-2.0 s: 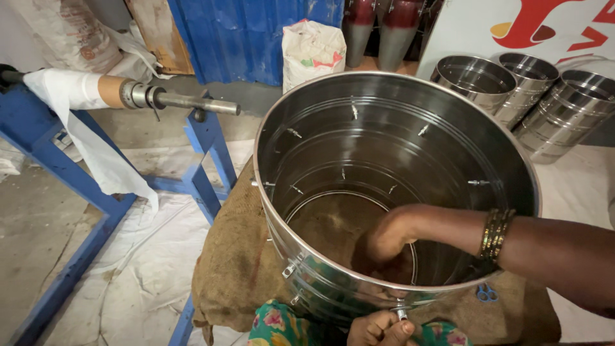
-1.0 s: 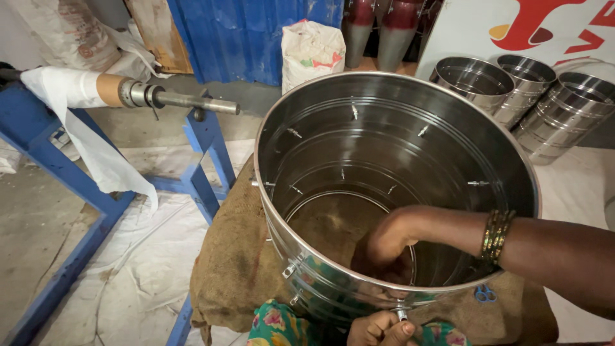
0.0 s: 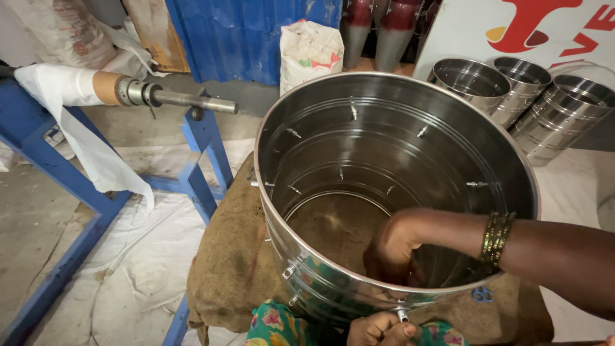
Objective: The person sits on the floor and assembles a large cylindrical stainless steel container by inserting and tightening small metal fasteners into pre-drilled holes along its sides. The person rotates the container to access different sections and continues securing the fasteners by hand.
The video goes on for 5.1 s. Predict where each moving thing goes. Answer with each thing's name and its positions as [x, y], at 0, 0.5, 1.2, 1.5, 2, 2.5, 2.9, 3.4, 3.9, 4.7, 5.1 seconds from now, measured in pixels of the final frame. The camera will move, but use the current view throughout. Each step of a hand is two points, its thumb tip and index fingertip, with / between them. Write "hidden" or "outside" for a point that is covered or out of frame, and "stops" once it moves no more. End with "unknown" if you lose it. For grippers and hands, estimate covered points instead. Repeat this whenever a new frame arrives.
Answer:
left hand: [410, 323]/[408, 340] [411, 325]/[405, 344] [411, 326]/[406, 343] [410, 327]/[406, 341] [411, 325]/[404, 343] [407, 330]/[404, 339] [415, 328]/[406, 331] [416, 330]/[405, 334] [406, 327]/[394, 345] [411, 329]/[398, 342] [417, 329]/[408, 341]

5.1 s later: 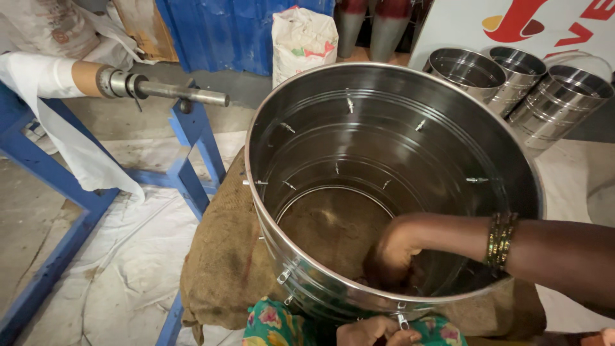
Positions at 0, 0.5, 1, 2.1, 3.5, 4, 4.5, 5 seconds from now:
large stainless steel cylinder: [394, 193] [393, 196] [395, 193] [397, 195] [389, 192] [390, 193] [382, 196] [379, 203]
left hand: [416, 330]/[406, 341] [408, 328]/[396, 338] [414, 329]/[405, 330] [413, 327]/[403, 332] [394, 320]/[400, 334] [399, 316]/[402, 331] [398, 313]/[403, 333] [401, 309]/[401, 331]
right hand: [389, 296]/[398, 288] [389, 297]/[398, 289] [391, 296]/[400, 288] [389, 298]/[399, 289] [389, 304]/[400, 294] [391, 304]/[402, 292] [373, 276]/[371, 272] [379, 249]/[370, 249]

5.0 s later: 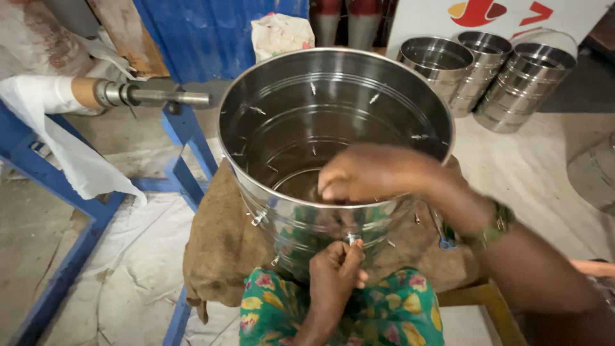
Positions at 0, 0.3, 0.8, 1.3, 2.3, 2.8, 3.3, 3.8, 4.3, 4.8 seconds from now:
large stainless steel cylinder: [334, 159] [337, 153] [344, 163] [357, 149] [322, 155] [308, 174] [298, 191] [272, 204] [282, 240] [319, 219]
left hand: [360, 244]/[362, 262] [364, 241]/[361, 261] [368, 246]/[367, 263] [331, 195]/[324, 191] [421, 234]/[387, 218] [359, 286]/[337, 254] [263, 311]/[272, 302] [230, 343]/[227, 345] outside [206, 293]/[209, 313]
right hand: [331, 191]/[328, 194] [331, 194]/[326, 193] [339, 196]/[340, 191] [340, 225]/[340, 205] [393, 280]/[376, 285] [385, 280]/[374, 270] [398, 257]/[379, 258] [428, 228]/[411, 232] [434, 225]/[414, 223] [502, 241]/[479, 245]

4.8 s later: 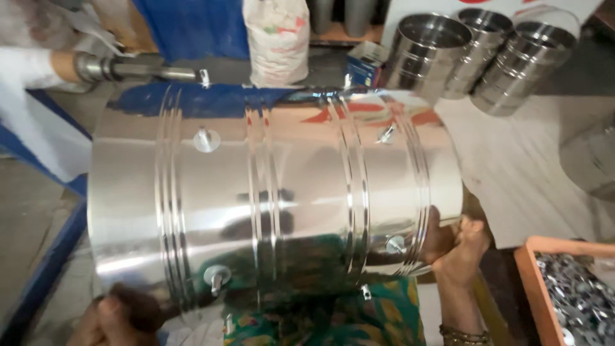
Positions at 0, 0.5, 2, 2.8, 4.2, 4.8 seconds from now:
large stainless steel cylinder: [274, 202] [296, 177] [291, 185] [291, 182] [302, 186] [301, 184]
left hand: [137, 285]/[147, 305] [143, 245]/[163, 270] [170, 250]/[181, 250] [180, 256]/[187, 255] [183, 293]/[199, 285] [192, 230]/[173, 218]
right hand: [474, 221]/[450, 225] [482, 223]/[463, 241] [459, 226]/[460, 222] [391, 254]/[407, 270] [391, 173]/[386, 161] [389, 177]/[390, 168]

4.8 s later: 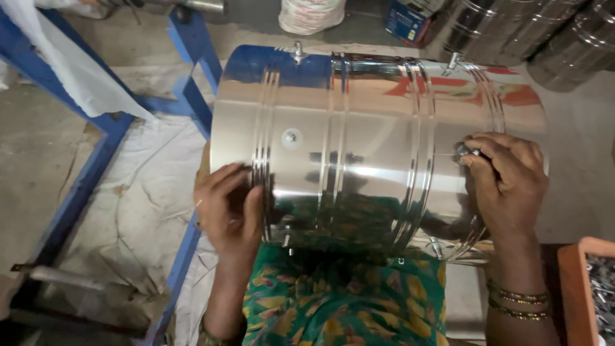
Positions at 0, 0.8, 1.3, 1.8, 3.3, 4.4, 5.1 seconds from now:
large stainless steel cylinder: [375, 154] [378, 152] [385, 165] [381, 166] [357, 161] [380, 166] [375, 170]
left hand: [259, 187]/[243, 174] [300, 143]/[288, 136] [274, 128]/[276, 123] [286, 141]/[263, 103] [226, 126]/[204, 107] [298, 124]/[281, 131] [299, 150]/[272, 137]
right hand: [468, 156]/[471, 147] [463, 157]/[469, 149] [471, 157]/[474, 149] [466, 154]/[470, 145] [288, 141]/[311, 141] [463, 111]/[464, 107] [457, 116]/[455, 105]

